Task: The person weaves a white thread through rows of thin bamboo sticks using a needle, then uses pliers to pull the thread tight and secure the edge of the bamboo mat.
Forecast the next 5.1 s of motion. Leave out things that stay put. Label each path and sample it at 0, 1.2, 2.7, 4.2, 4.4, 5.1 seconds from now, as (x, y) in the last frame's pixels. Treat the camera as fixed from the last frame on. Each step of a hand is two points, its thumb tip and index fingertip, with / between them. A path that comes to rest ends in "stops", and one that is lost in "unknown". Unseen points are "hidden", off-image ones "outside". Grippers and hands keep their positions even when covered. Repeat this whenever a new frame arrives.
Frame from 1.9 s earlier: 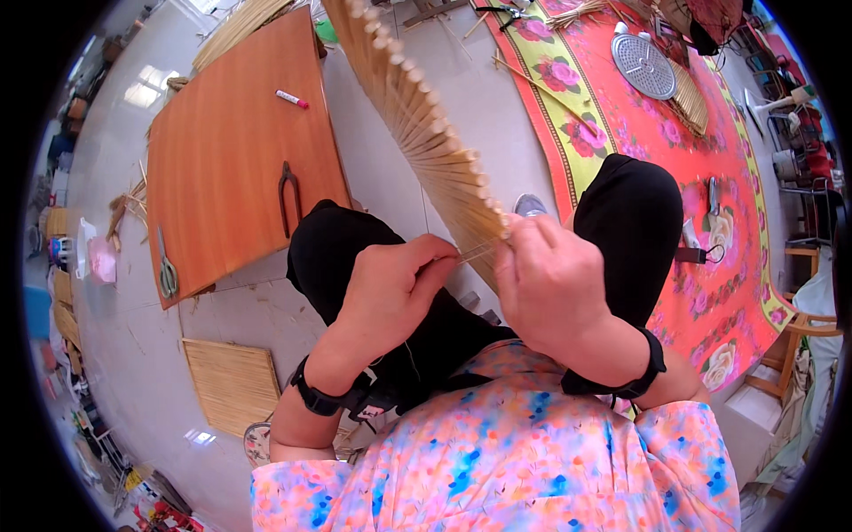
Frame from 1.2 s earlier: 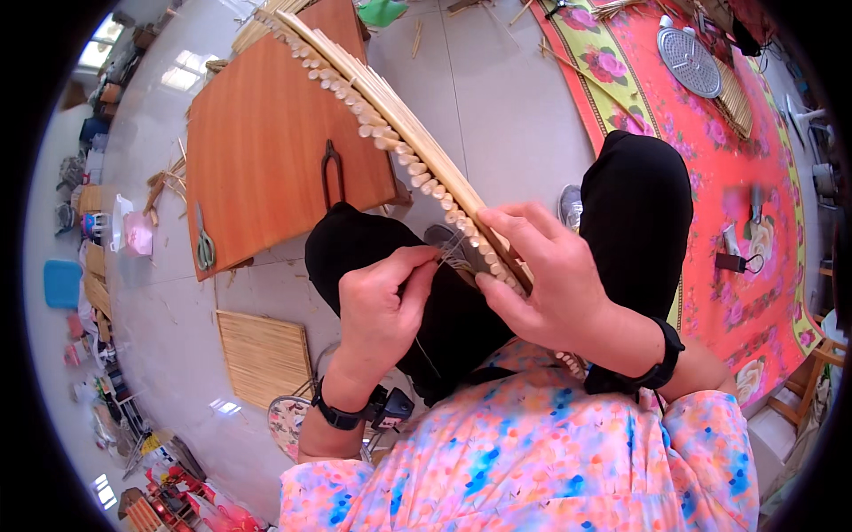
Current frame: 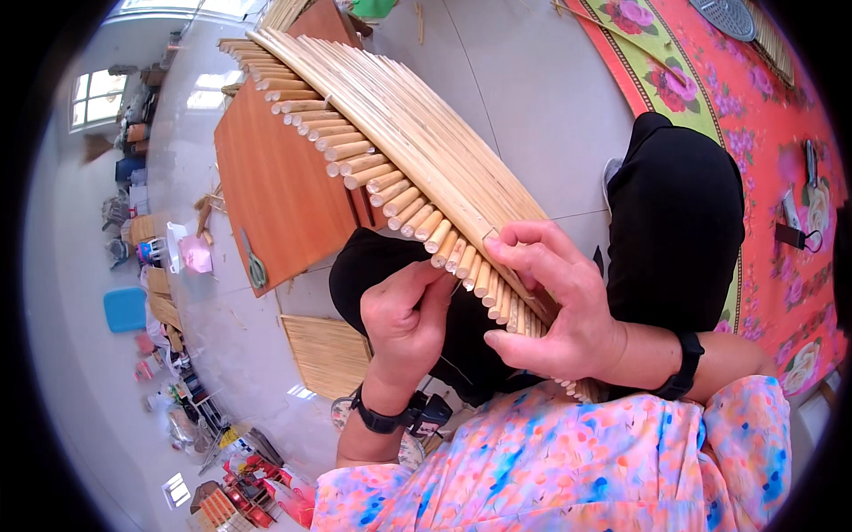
bamboo stick mat: (419, 166) (422, 163) hidden (494, 86) (503, 94) (534, 85)
dark metal pliers: (353, 190) (353, 190) (353, 190) (353, 190) (353, 190) (308, 160)
long metal needle: hidden (518, 205) hidden (584, 140) (601, 139) (599, 143)
left hand: (445, 274)/(449, 267) (461, 240)/(440, 217) outside (566, 277)/(526, 219) (292, 175)/(286, 170) (310, 170)/(327, 152)
right hand: (501, 335)/(490, 249) (513, 323)/(503, 239) unknown

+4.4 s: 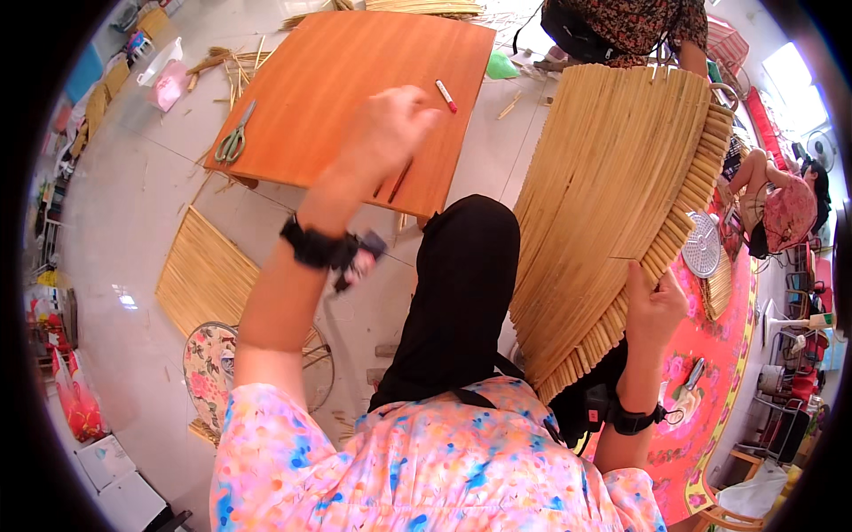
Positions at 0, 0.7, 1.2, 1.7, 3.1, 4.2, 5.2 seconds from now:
bamboo stick mat: (606, 206) (621, 214) (615, 216) (611, 206) (615, 193) (615, 193) (630, 175)
dark metal pliers: (397, 184) (440, 116) (582, 296) (596, 281) (415, 171) (418, 182) (418, 182)
long metal needle: (622, 258) (620, 259) (619, 257) (609, 253) (588, 268) (547, 185) (570, 225)
left hand: (437, 114)/(422, 104) (438, 124)/(450, 127) (574, 338)/(568, 331) (582, 325)/(576, 315) (417, 194)/(406, 183) (557, 223)/(567, 239) (565, 240)/(566, 228)
right hand: (636, 261)/(645, 261) (629, 268)/(645, 269) (626, 267)/(651, 264) (621, 266)/(638, 269) (614, 283)/(621, 280) (635, 273)/(652, 264) (592, 255)/(607, 251)

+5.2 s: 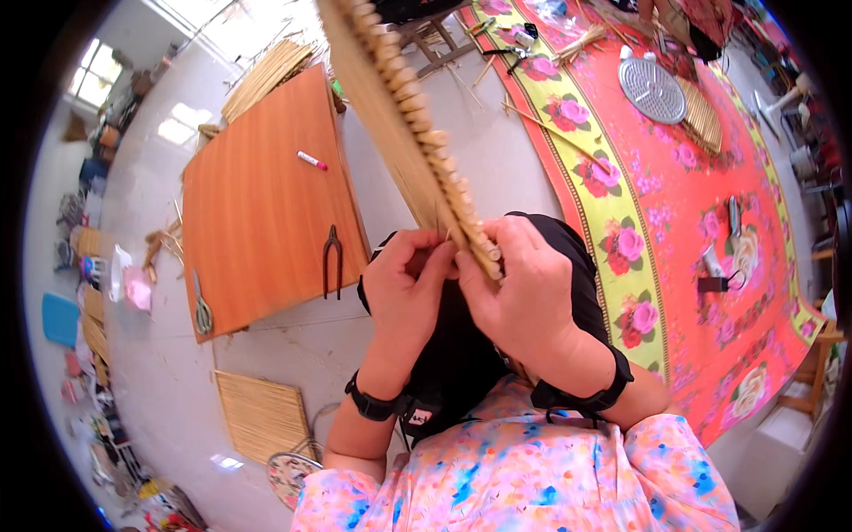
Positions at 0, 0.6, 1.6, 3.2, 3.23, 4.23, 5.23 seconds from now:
bamboo stick mat: (415, 153) (401, 154) (430, 172) (426, 173) (426, 173) (420, 182) (344, 189)
long metal needle: (441, 226) (345, 275) hidden (457, 236) (457, 236) (458, 244) hidden
white thread: hidden (390, 287) (445, 247) (379, 250) (379, 250) (370, 251) hidden
left hand: (446, 245)/(439, 232) (382, 291)/(384, 296) (420, 275)/(416, 261) (431, 269)/(435, 249) (431, 269)/(435, 249) (428, 266)/(434, 255) (348, 313)/(351, 304)
right hand: (468, 252)/(485, 232) (445, 288)/(455, 240) (504, 249)/(535, 240) (497, 249)/(519, 230) (497, 249)/(519, 230) (493, 263)/(519, 251) (429, 344)/(407, 255)

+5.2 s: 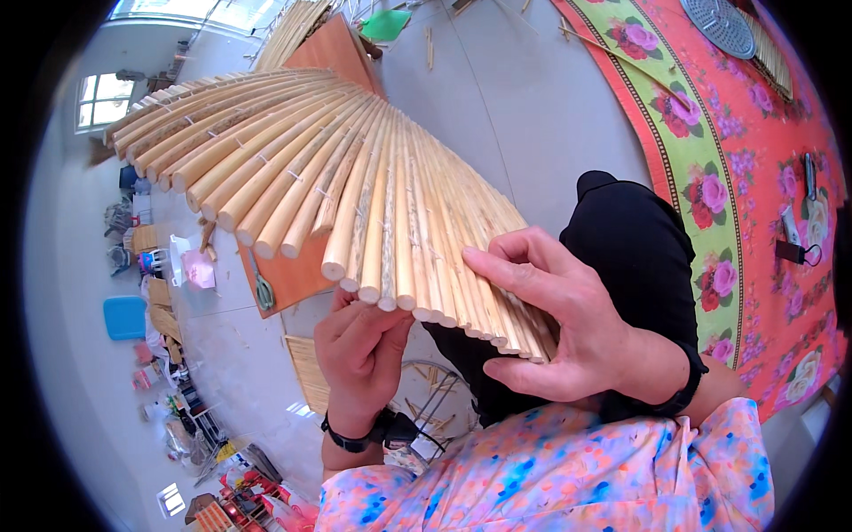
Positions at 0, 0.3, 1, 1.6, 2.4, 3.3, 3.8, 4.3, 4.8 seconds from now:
bamboo stick mat: (366, 186) (369, 186) (363, 190) (367, 182) (366, 183) (381, 167) (333, 103) (604, 30) hidden
long metal needle: hidden hidden hidden hidden (492, 248) (520, 221) (532, 202) hidden hidden
white thread: hidden hidden hidden (451, 319) (455, 311) (460, 300) (463, 293) hidden hidden
left hand: (405, 315)/(406, 307) (414, 313)/(412, 307) (423, 316)/(421, 315) (434, 307)/(431, 305) (435, 298)/(437, 288) (471, 277)/(441, 245) (447, 177)/(452, 163) outside (652, 182)/(634, 137)
right hand: (502, 358)/(471, 254) (507, 359)/(474, 253) (507, 353)/(476, 254) (516, 349)/(474, 253) (517, 346)/(472, 247) (518, 316)/(489, 237) (540, 285)/(525, 217) (721, 170)/(631, 92) (704, 67)/(693, 59)

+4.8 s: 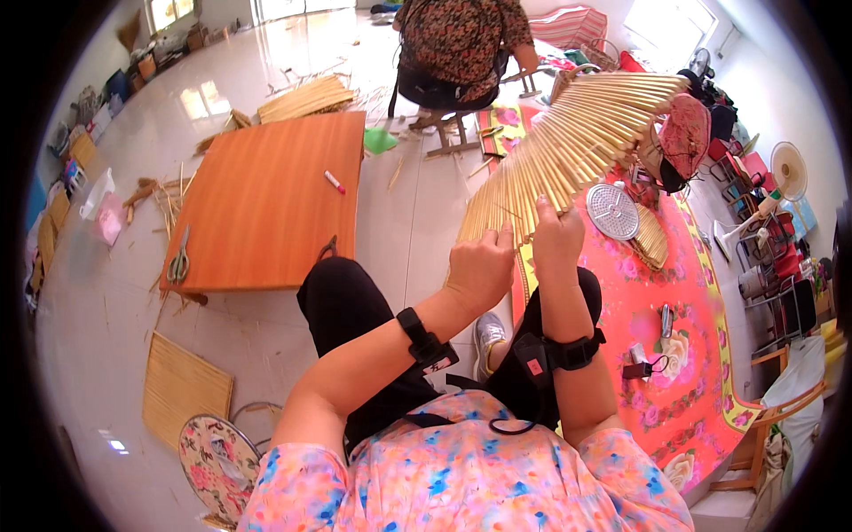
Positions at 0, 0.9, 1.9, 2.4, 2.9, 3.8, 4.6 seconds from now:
bamboo stick mat: (566, 149) (480, 213) (483, 219) (477, 219) (481, 219) (448, 201) (448, 201)
dark metal pliers: (329, 247) hidden (459, 295) (476, 283) (387, 252) (320, 248) (321, 253)
long metal needle: hidden hidden hidden (490, 260) (401, 214) (433, 283) hidden
white thread: hidden hidden hidden hidden (437, 228) (454, 274) (446, 254)
left hand: (509, 250)/(504, 226) (338, 233)/(328, 224) (460, 325)/(455, 323) (484, 319)/(477, 313) (402, 290)/(393, 292) (330, 266)/(321, 258) (436, 268)/(442, 256)
right hand: (543, 195)/(544, 197) (494, 247)/(496, 234) (503, 219)/(499, 215) (493, 237)/(497, 233) (498, 248)/(509, 245) (466, 274)/(457, 272) (498, 257)/(497, 248)

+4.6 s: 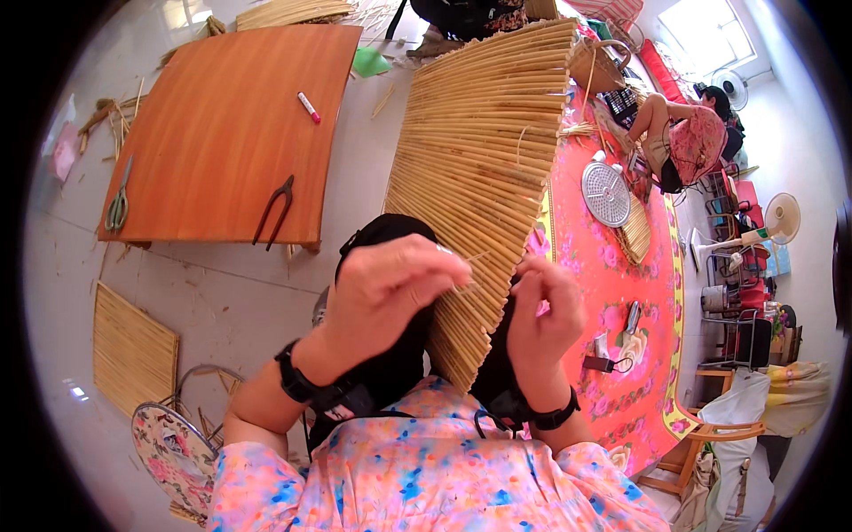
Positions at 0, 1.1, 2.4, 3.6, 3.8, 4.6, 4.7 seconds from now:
bamboo stick mat: (477, 173) (474, 193) (476, 188) stops
white thread: (469, 266) (461, 259) (418, 232) (388, 215) stops
left hand: (451, 282)/(463, 268) (436, 266)/(433, 267) (359, 181)/(362, 181) (458, 256)/(470, 243) stops
right hand: (526, 269)/(527, 256) (511, 252)/(525, 233) (498, 253)/(512, 267) (501, 260)/(502, 253) stops

